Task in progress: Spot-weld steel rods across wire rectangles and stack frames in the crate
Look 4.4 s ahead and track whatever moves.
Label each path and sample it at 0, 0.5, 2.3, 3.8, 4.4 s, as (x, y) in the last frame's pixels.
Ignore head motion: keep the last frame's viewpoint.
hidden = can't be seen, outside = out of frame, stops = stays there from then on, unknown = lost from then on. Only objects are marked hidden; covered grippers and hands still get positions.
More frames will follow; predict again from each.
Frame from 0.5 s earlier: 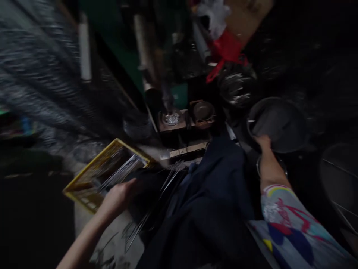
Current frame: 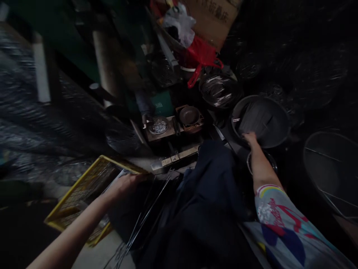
wire rectangle: hidden (110, 233) (159, 178) (169, 194) (178, 188)
thin steel rod: hidden hidden hidden (193, 176) (170, 186)

